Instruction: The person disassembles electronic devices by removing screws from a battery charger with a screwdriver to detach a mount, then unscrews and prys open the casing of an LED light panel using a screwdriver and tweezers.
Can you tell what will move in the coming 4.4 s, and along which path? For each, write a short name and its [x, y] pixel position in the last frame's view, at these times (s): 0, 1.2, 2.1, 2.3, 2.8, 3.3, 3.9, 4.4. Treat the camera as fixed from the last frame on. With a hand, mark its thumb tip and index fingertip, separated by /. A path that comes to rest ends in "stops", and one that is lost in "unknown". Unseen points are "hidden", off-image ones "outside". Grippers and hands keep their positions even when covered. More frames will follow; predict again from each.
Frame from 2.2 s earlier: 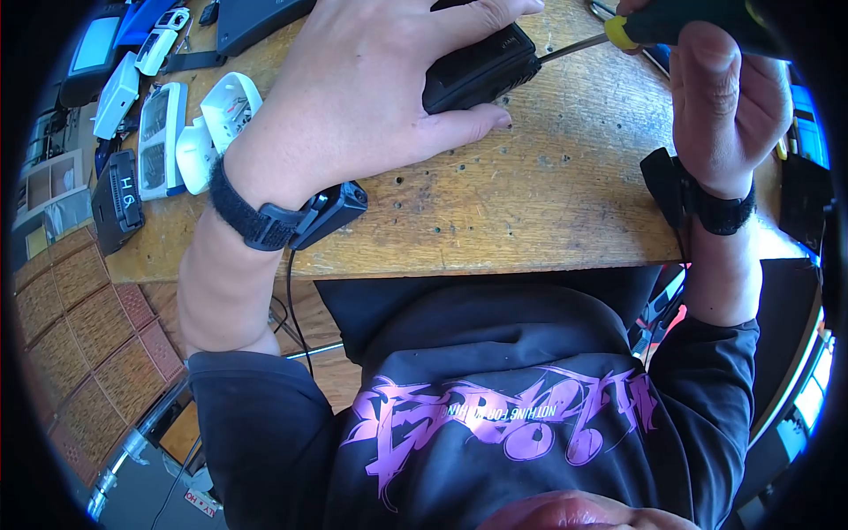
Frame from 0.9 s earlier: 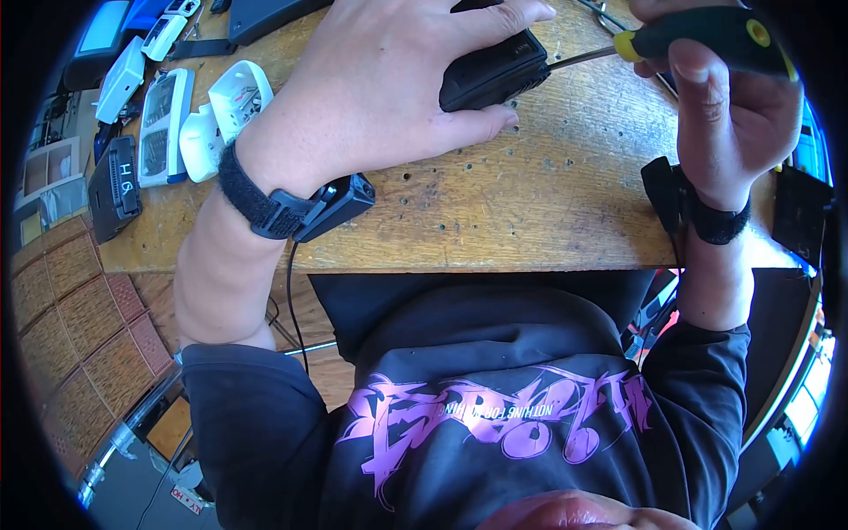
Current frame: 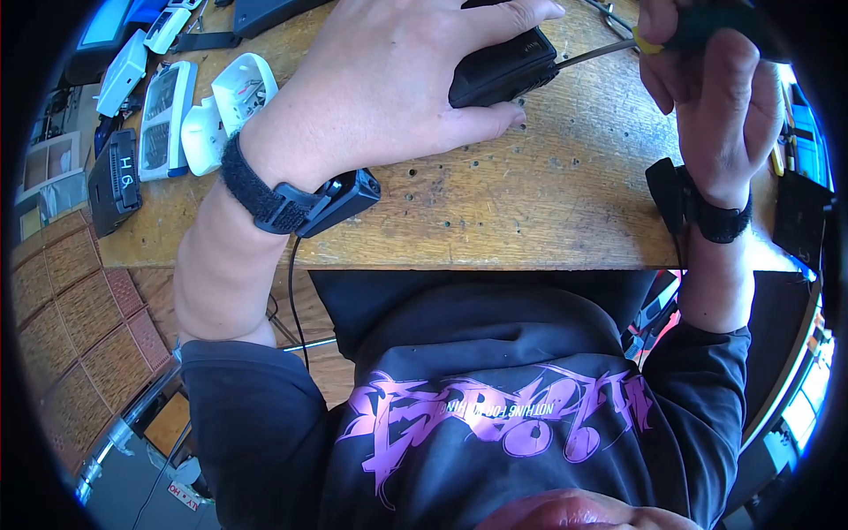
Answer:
green and yellow screwdriver: [682, 32] [659, 18] [654, 19] [652, 19] hidden hidden [628, 25] [628, 26]

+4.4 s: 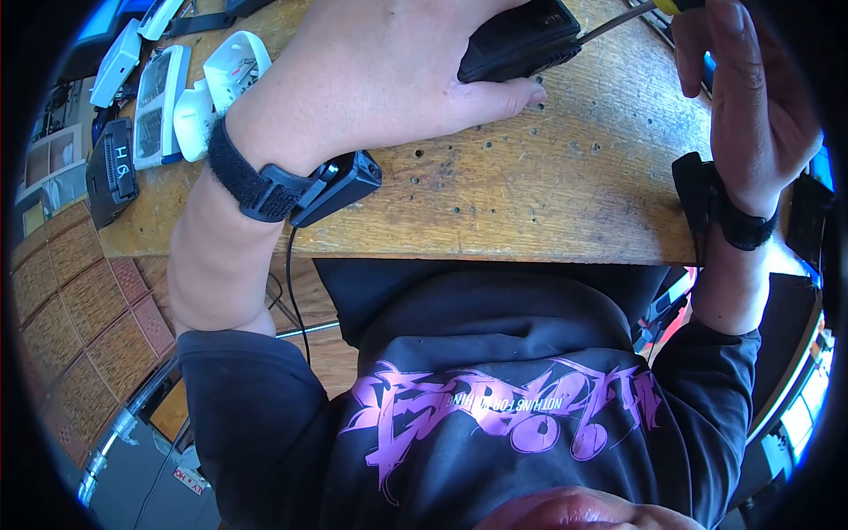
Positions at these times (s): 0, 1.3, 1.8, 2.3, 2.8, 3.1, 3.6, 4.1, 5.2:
green and yellow screwdriver: [668, 5] [666, 6] [695, 15] [702, 14] [729, 39] [748, 43] [737, 19] [713, 50] [647, 65]
black battery charger: [517, 40] [516, 39] [516, 40] [516, 38] [516, 37] [516, 34] [525, 33] [529, 30] [512, 23]
left hand: [523, 75]/outside [522, 71]/outside [521, 69]/outside [529, 73]/outside [526, 71]/outside [531, 72]/outside [540, 74]/outside [549, 77]/outside [531, 71]/outside

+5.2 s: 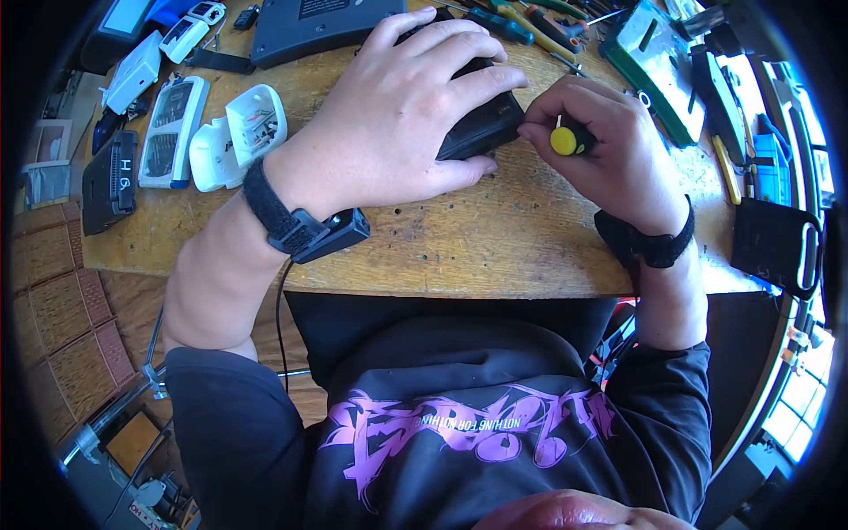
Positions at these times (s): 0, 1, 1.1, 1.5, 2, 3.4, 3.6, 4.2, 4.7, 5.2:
green and yellow screwdriver: [571, 139] [563, 141] [561, 142] [561, 140] [555, 148] stops
right hand: [541, 140]/[544, 122] [544, 148]/[543, 123] [545, 149]/[544, 121] [544, 149]/[545, 123] [542, 155]/[538, 119] [527, 163]/[528, 119] [528, 161]/[528, 118] [525, 163]/[528, 121] [531, 166]/[526, 115] [522, 172]/[522, 115]

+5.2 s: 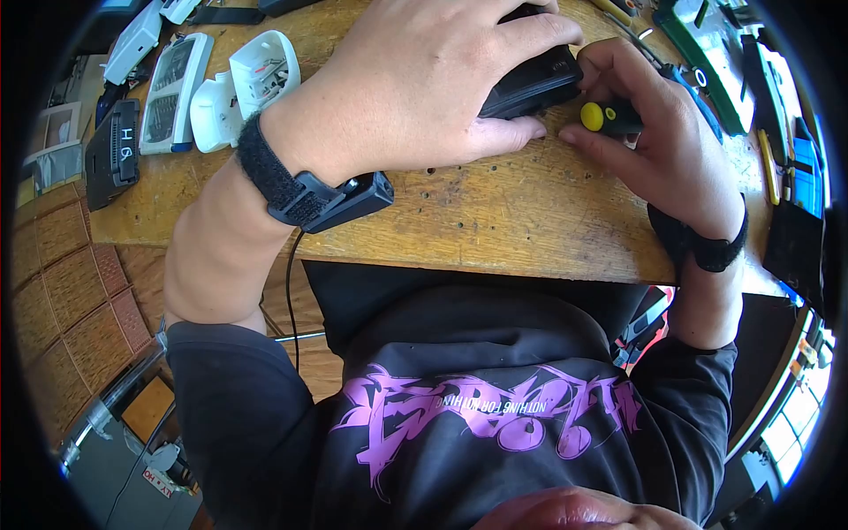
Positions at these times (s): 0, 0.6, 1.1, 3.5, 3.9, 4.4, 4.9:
green and yellow screwdriver: [613, 117] [611, 119] [610, 139] [613, 225] [613, 225] [630, 176] [735, 88]
left hand: [533, 111]/[578, 26] [522, 108]/[573, 33] [512, 108]/[568, 38] [514, 107]/[579, 50] [531, 115]/[586, 41] stops
right hand: [576, 136]/[580, 70] [575, 139]/[580, 69] [553, 128]/[579, 71] [563, 146]/[584, 86] [638, 285]/[640, 184] [639, 208]/[631, 167] unknown

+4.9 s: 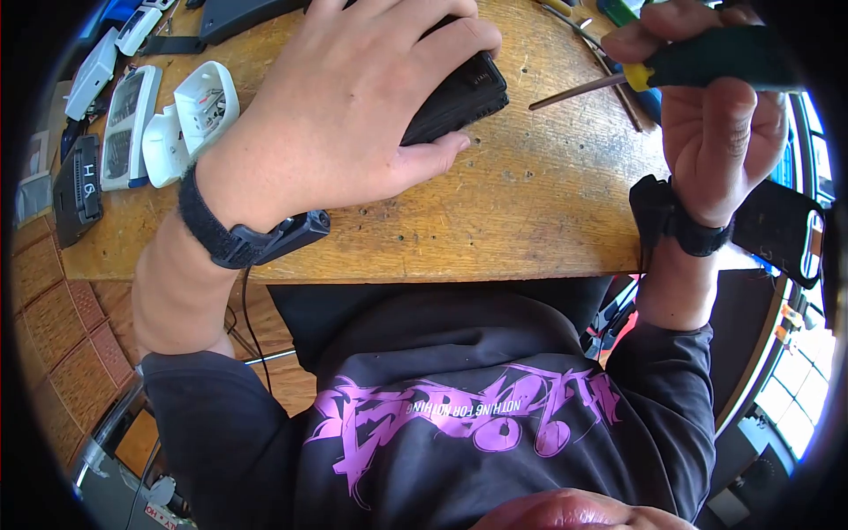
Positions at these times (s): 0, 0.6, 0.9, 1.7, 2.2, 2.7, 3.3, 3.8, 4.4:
green and yellow screwdriver: [676, 66] [631, 59] [625, 53] [650, 91] [639, 89] [636, 77] [624, 66] [607, 74] [647, 75]
black battery charger: [453, 95] [454, 102] [452, 102] [482, 130] [484, 131] [489, 132] [483, 131] stops
left hand: [458, 123]/[508, 38] [453, 118]/[486, 41] [463, 130]/[498, 46] [476, 149]/[504, 86] [479, 137]/[502, 73] [477, 129]/[495, 67] [470, 131]/[475, 73] [470, 135]/[470, 75] [467, 139]/[473, 78]
right hand: [754, 105]/outside [654, 128]/[673, 9] [670, 116]/outside [808, 180]/[666, 37] [796, 164]/[637, 24] [782, 127]/outside [788, 118]/[663, 51] [787, 116]/[615, 23] [798, 145]/[666, 80]

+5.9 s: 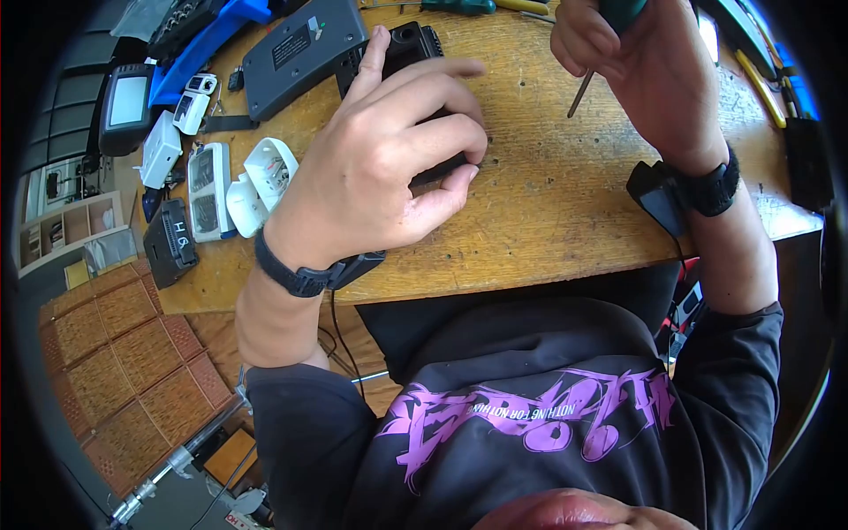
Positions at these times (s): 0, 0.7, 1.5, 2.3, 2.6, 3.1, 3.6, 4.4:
green and yellow screwdriver: [610, 29] [553, 59] [515, 94] stops
black battery charger: [411, 86] [425, 65] [417, 59] [392, 74] [385, 78] [376, 80] [376, 84] [391, 82]
small teal screwdriver: [460, 5] [460, 5] [460, 5] [460, 5] [448, 2] [436, 22] stops
black tweezers: hidden hidden hidden [558, 20] [558, 20] hidden hidden outside
left hand: [449, 161]/[460, 157] [462, 158]/[471, 150] [468, 162]/[471, 159] [462, 161]/[459, 151] stops

